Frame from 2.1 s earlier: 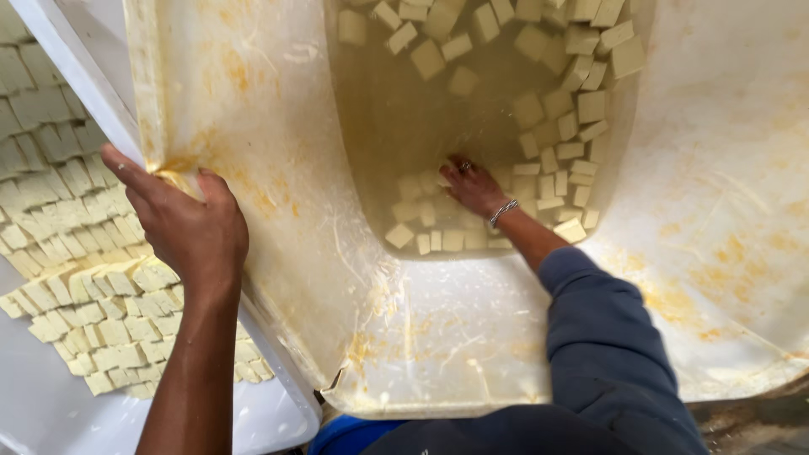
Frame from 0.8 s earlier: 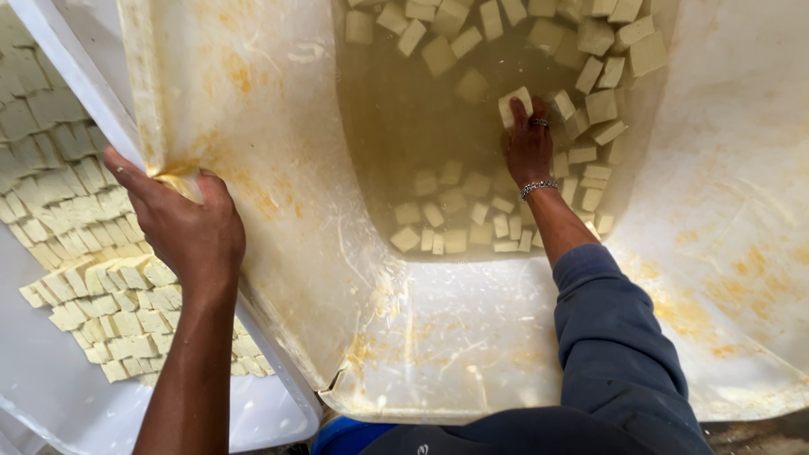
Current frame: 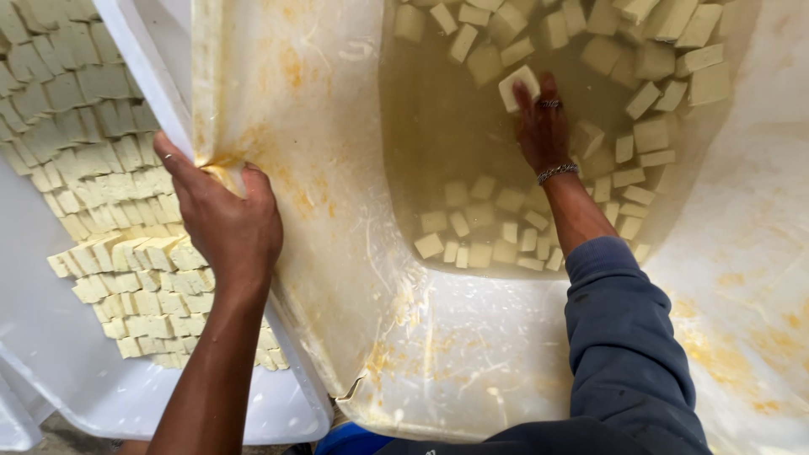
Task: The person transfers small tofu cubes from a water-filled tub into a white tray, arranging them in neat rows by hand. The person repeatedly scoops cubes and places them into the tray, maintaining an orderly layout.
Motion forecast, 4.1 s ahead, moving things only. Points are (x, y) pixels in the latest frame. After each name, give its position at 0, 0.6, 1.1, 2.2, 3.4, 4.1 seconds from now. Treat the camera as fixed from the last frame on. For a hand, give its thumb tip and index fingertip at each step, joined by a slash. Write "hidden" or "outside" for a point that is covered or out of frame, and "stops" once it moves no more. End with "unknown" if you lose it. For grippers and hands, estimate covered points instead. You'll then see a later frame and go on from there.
handful of tofu cubes: (520, 90) (436, 62) (124, 245) hidden hidden hidden
left hand: (248, 166)/(146, 133) (220, 192)/(99, 163) (151, 281)/(156, 262) (154, 244)/(221, 233) (218, 174)/(130, 159) (223, 174)/(139, 155)
right hand: (526, 107)/(518, 74) (412, 104)/(474, 13) (163, 273)/(91, 216) (142, 229)/(108, 224) (607, 140)/(635, 123) (607, 147)/(626, 130)

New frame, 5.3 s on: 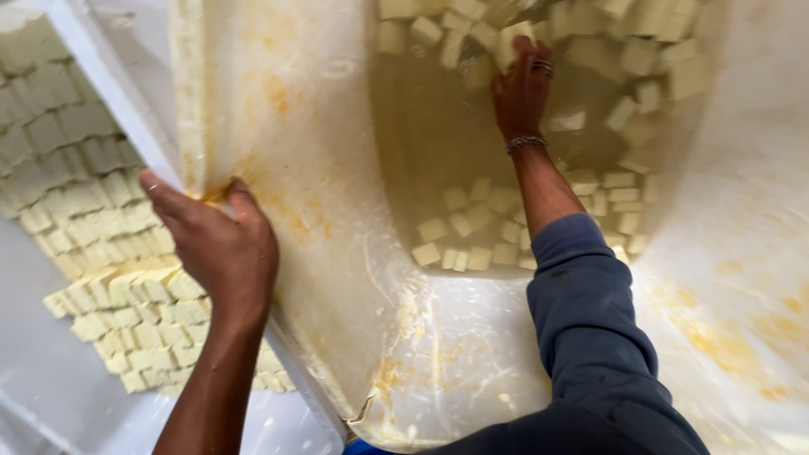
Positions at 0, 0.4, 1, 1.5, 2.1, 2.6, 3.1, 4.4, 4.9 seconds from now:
handful of tofu cubes: (516, 45) (516, 34) (507, 34) (480, 34) (365, 90) (116, 306) hidden hidden hidden
left hand: (236, 184)/(137, 171) (234, 182)/(135, 166) (231, 187)/(129, 173) (237, 186)/(136, 171) (229, 212)/(137, 201) (130, 358)/(142, 344) (96, 312)/(159, 311) (194, 231)/(111, 238) (202, 234)/(124, 237)
right hand: (500, 65)/(522, 34) (501, 57)/(521, 19) (478, 57)/(527, 23) (453, 60)/(491, 24) (341, 133)/(419, 33) (134, 338)/(96, 261) (190, 321)/(176, 305) (588, 231)/(597, 223) (551, 241)/(579, 225)

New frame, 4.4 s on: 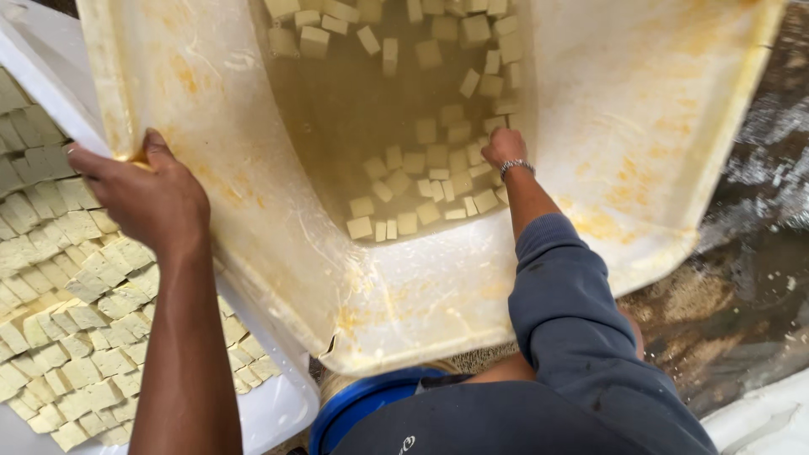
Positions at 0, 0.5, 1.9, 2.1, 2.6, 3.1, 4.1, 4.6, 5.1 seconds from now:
handful of tofu cubes: hidden hidden (415, 148) (396, 158) (387, 146) (344, 166) (306, 158) (184, 273) outside
left hand: (156, 134)/(73, 144) (163, 140)/(85, 143) (154, 144)/(76, 149) (156, 137)/(75, 146) (145, 131)/(64, 142) (137, 138)/(60, 154) (154, 118)/(68, 127) (130, 356)/(128, 286) outside/(4, 397)
right hand: (491, 149)/(496, 142) (466, 164)/(483, 146) (415, 170)/(417, 146) (408, 177)/(401, 156) (395, 170)/(390, 140) (364, 185)/(342, 171) (301, 171)/(306, 133) (172, 330)/(200, 220) outside

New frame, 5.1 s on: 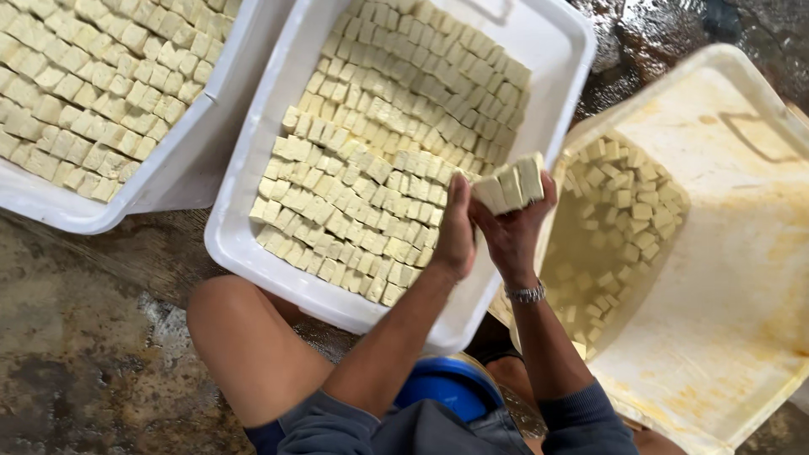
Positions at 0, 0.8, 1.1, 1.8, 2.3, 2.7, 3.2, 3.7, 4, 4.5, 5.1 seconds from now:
handful of tofu cubes: hidden hidden hidden hidden hidden hidden hidden hidden (575, 266) (579, 253) (631, 228)
left hand: (453, 187)/(465, 176) (347, 92)/(346, 127) (358, 115)/(332, 154) (379, 134)/(374, 143) (541, 132)/(518, 97) (557, 141)/(559, 92) (545, 143)/(572, 99) (549, 143)/(578, 102) (554, 141)/(584, 101) (560, 143)/(579, 100) (570, 147)/(585, 106)
right hand: (474, 209)/(537, 175) (354, 159)/(345, 134) (347, 154)/(350, 149) (382, 159)/(367, 142) (625, 243)/(624, 236) (604, 286)/(602, 275) (586, 283)/(596, 273) (561, 285)/(574, 279) (569, 277)/(576, 265) (570, 260)/(583, 252) (608, 228)/(635, 223)

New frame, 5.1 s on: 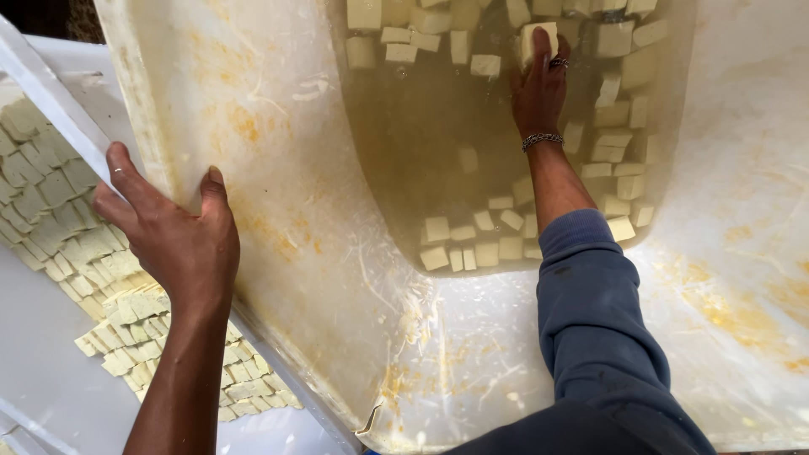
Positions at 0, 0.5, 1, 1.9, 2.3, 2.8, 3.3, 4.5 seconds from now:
handful of tofu cubes: (538, 43) (483, 70) (478, 133) (464, 121) (313, 189) outside outside outside
left hand: (213, 184)/(116, 153) (206, 188)/(107, 157) (193, 196)/(91, 166) (202, 195)/(100, 166) (174, 257)/(91, 237) outside outside outside
right hand: (511, 71)/(533, 34) (472, 85)/(508, 43) (461, 151)/(482, 116) (444, 142)/(497, 105) (302, 240)/(363, 145) outside outside outside

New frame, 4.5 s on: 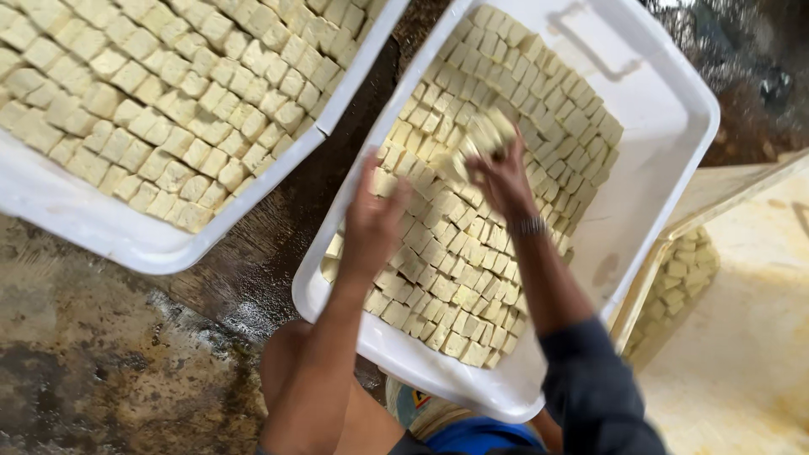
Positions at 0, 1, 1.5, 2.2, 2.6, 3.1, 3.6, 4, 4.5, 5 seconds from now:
handful of tofu cubes: hidden hidden hidden hidden hidden hidden (601, 314) (603, 310) (621, 297) (599, 267)
left hand: (405, 178)/(373, 146) (353, 164)/(350, 140) (355, 171)/(354, 151) (531, 283)/(529, 258) (607, 295)/(624, 258) (603, 296)/(600, 265) (594, 286)/(596, 266) (598, 283)/(600, 269) stops
right hand: (467, 161)/(505, 122) (386, 140)/(397, 125) (407, 137)/(414, 148) (616, 354)/(626, 331) (610, 343)/(614, 336) (569, 324)/(578, 324) (594, 311)/(603, 316) (599, 305)/(609, 311) (606, 294)/(622, 297) (580, 268)/(607, 267)

